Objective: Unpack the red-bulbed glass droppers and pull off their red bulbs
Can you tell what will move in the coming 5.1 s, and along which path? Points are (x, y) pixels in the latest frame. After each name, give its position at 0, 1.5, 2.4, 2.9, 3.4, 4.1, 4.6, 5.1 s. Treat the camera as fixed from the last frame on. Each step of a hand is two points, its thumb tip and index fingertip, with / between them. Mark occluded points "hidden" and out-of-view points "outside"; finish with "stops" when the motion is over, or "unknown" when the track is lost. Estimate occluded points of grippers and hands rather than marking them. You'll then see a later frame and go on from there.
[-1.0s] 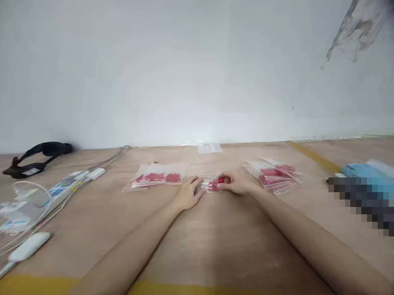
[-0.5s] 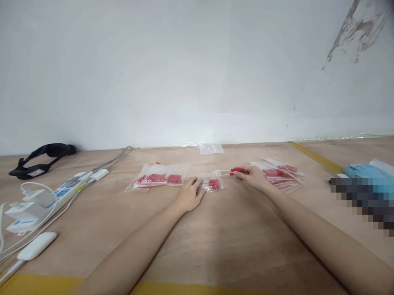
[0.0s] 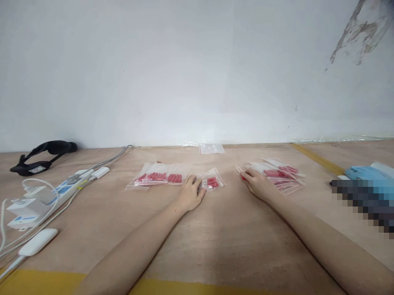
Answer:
bunch of red-bulbed glass droppers: (210, 183) (214, 185) (216, 182) (221, 177) (239, 177) stops
right hand: (246, 179)/(240, 177) (217, 190)/(216, 186) (219, 186)/(219, 183) (224, 172)/(223, 175) (240, 178)/(236, 176) (231, 183)/(234, 175) (221, 192)/(215, 184) (226, 187)/(221, 187)

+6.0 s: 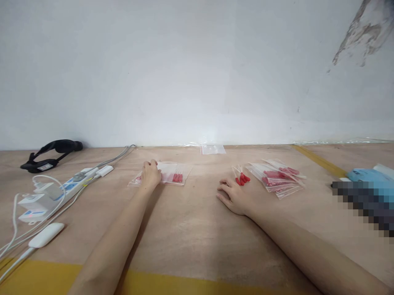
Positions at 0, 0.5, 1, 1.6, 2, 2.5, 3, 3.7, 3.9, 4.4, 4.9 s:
small clear zip bag: (179, 175) (181, 174) (200, 176) (202, 176) (203, 176) (204, 180) (210, 187) stops
left hand: (159, 168)/(157, 163) (183, 179)/(185, 181) (203, 185)/(204, 186) (205, 182)/(206, 185) (206, 184)/(208, 187) (198, 176)/(198, 177) (206, 191)/(208, 184) (204, 192)/(208, 182) stops
right hand: (220, 194)/(219, 193) (220, 194)/(220, 193) (239, 177)/(242, 173) (220, 184)/(218, 182) (211, 183)/(212, 184) (208, 194)/(207, 197) (219, 182)/(218, 186) (220, 187)/(216, 187) (219, 186)/(216, 181) (217, 187)/(213, 184) (217, 183)/(216, 181)

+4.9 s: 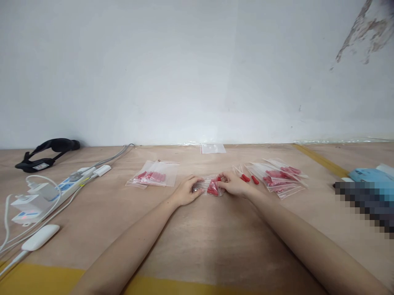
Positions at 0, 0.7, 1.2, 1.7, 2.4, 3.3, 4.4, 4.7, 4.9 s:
small clear zip bag: (209, 186) (209, 184) (207, 182) (206, 181) (206, 185) stops
bunch of red-bulbed glass droppers: (215, 180) (218, 178) (236, 168) (232, 173) hidden (234, 176) stops
bunch of red-bulbed glass droppers: hidden (208, 187) (206, 185) (205, 185) (206, 188) (207, 190) (229, 177) (225, 175) (225, 179)
left hand: (204, 190)/(205, 182) (201, 189)/(204, 178) (200, 188)/(202, 178) (200, 187)/(201, 178) (200, 192)/(206, 183) (200, 190)/(205, 183) (202, 190)/(205, 187) (204, 195)/(212, 187) (204, 197)/(212, 189)
right hand: (217, 183)/(216, 181) (220, 177)/(222, 175) (239, 172)/(233, 167) (232, 184)/(225, 179) (219, 185)/(211, 188) (209, 197)/(208, 192) (231, 171)/(226, 169) (223, 183)/(223, 183) (221, 181)/(223, 181)

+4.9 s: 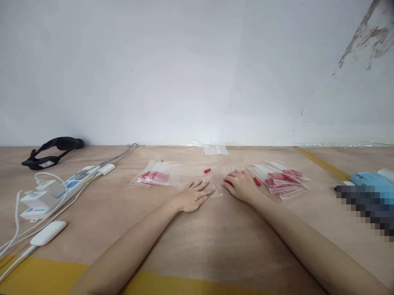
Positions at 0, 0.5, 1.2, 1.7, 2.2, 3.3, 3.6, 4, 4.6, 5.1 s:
small clear zip bag: (207, 187) (201, 196) (178, 172) stops
small clear zip bag: hidden (146, 174) (146, 174) (150, 170) (145, 158) (208, 181) (208, 182) (208, 181) (207, 183) (214, 206)
red-bulbed glass dropper: (210, 170) (208, 173) (238, 178) hidden hidden hidden hidden hidden hidden hidden
left hand: (207, 197)/(215, 190) (193, 186)/(190, 185) (172, 168)/(174, 166) (155, 173)/(151, 177) (140, 156)/(136, 154) (208, 193)/(211, 194) (208, 193)/(208, 195) (209, 195)/(208, 195) (210, 190)/(212, 194) (209, 197)/(214, 186)
right hand: (224, 182)/(225, 182) (210, 173)/(207, 175) (242, 183)/(235, 179) (229, 188)/(225, 183) (230, 186)/(228, 181) (218, 190)/(217, 193) (218, 192)/(216, 195) (216, 192)/(214, 193) (215, 193)/(212, 195) (229, 214)/(229, 217)

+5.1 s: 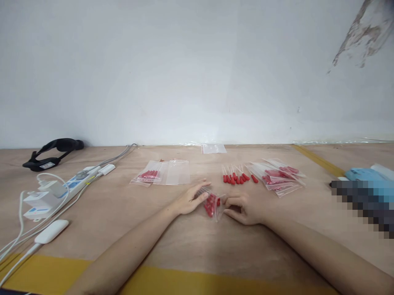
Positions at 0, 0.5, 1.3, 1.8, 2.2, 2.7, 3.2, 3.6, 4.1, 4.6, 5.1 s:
bunch of red-bulbed glass droppers: (211, 200) (213, 196) (213, 195) (221, 189) (253, 155) (251, 174) (244, 175) stops
bunch of red-bulbed glass droppers: (209, 207) (214, 205) (212, 205) (211, 203) (209, 202) (209, 203) (209, 202) (208, 204) (210, 201) (214, 196) (221, 189)
left hand: (208, 194)/(212, 184) (203, 203)/(208, 193) (201, 201)/(205, 192) (200, 201)/(204, 194) (198, 201)/(203, 193) (198, 201)/(202, 194) (198, 201)/(203, 194) (201, 202)/(203, 193) (205, 204)/(206, 190) (205, 208)/(207, 190) (199, 205)/(206, 196)
right hand: (227, 210)/(226, 213) (225, 198)/(227, 202) (214, 198)/(212, 196) (227, 185)/(227, 184) (260, 157)/(258, 153) (251, 179)/(246, 173) (233, 184)/(233, 186) (214, 206)/(215, 208) (217, 207)/(216, 210) (222, 198)/(220, 203) (226, 185)/(224, 186)

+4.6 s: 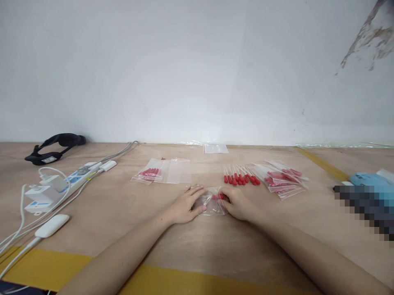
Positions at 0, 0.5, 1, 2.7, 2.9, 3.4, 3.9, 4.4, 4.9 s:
small clear zip bag: (211, 202) (207, 200) (197, 196) (172, 173) stops
small clear zip bag: (153, 170) (153, 170) (153, 170) (152, 170) (137, 154) (204, 186) stops
bunch of red-bulbed glass droppers: (215, 197) (223, 190) (247, 166) (253, 177) stops
left hand: (206, 208)/(209, 190) (200, 205)/(207, 196) (211, 212)/(216, 197) (151, 169)/(145, 171) (138, 159)/(130, 157) (201, 182)/(204, 183) (205, 199)/(207, 202) (204, 199)/(207, 196) (206, 198)/(205, 200)
right hand: (224, 199)/(222, 204) (228, 186)/(226, 186) (249, 170)/(246, 165) (228, 196)/(226, 198) (229, 195)/(228, 198) (217, 200)/(212, 193) (218, 197)/(217, 197) (217, 191)/(215, 191) (215, 197)/(212, 200)

